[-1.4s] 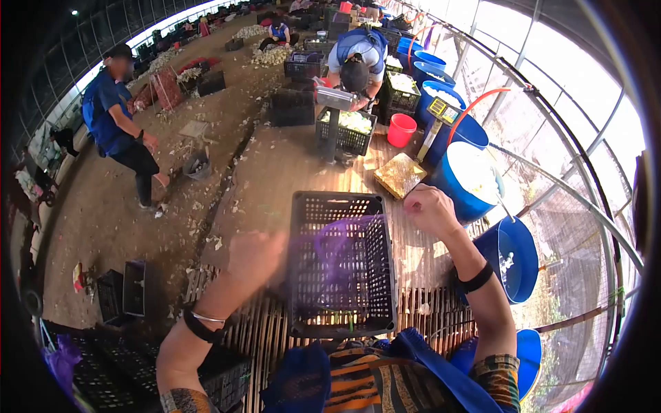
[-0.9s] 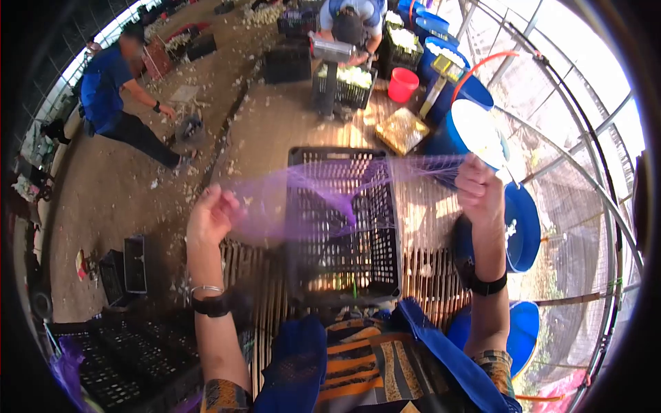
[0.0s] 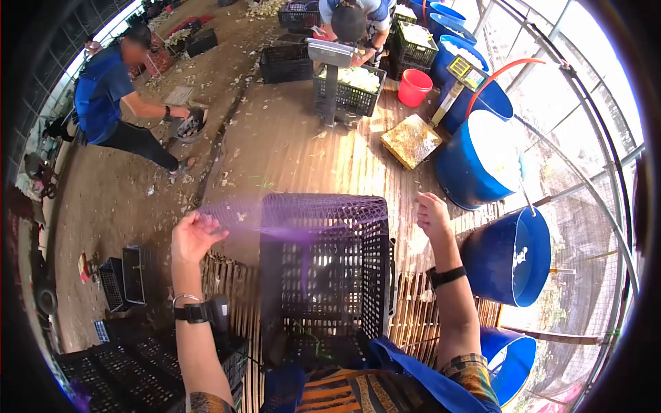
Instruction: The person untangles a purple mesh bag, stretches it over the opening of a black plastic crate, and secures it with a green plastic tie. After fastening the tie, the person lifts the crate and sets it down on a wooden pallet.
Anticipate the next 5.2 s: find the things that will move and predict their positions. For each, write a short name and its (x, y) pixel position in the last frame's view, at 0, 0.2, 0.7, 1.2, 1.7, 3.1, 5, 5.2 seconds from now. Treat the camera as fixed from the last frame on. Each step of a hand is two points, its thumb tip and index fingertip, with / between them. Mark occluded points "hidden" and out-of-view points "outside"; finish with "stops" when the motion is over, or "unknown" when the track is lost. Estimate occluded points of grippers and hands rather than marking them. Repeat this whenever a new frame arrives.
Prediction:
purple mesh bag: (306, 229) (301, 224) (318, 227) (317, 230) (306, 231) (340, 252) (332, 259) (330, 262)
left hand: (193, 212)/(195, 216) (211, 186)/(210, 192) (249, 249)/(246, 253) (215, 242)/(219, 252) (214, 278)/(221, 285) (221, 292)/(228, 302) (228, 314)/(237, 319) (256, 312)/(252, 306)
right hand: (419, 195)/(422, 198) (405, 193)/(407, 195) (405, 248)/(403, 248) (416, 258)/(415, 255) (431, 249)/(430, 254) (454, 233)/(450, 231) (407, 301)/(397, 298) (417, 212)/(409, 213)

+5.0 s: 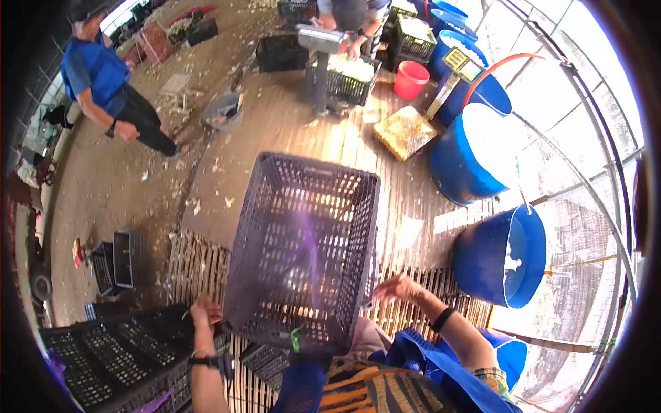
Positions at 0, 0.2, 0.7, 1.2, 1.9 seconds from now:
purple mesh bag: (307, 243) (302, 244) (298, 241) (316, 245) (327, 237)
black plastic crate: (304, 253) (297, 256) (295, 262) (317, 255) (334, 249)
left hand: (201, 295)/(210, 301) (221, 290)/(220, 285) (238, 288)/(224, 284) (214, 296)/(224, 298) (217, 304)/(219, 306)
right hand: (384, 292)/(374, 289) (398, 196)/(391, 199) (364, 170)/(365, 168) (361, 217)/(369, 197) (366, 212)/(372, 200)

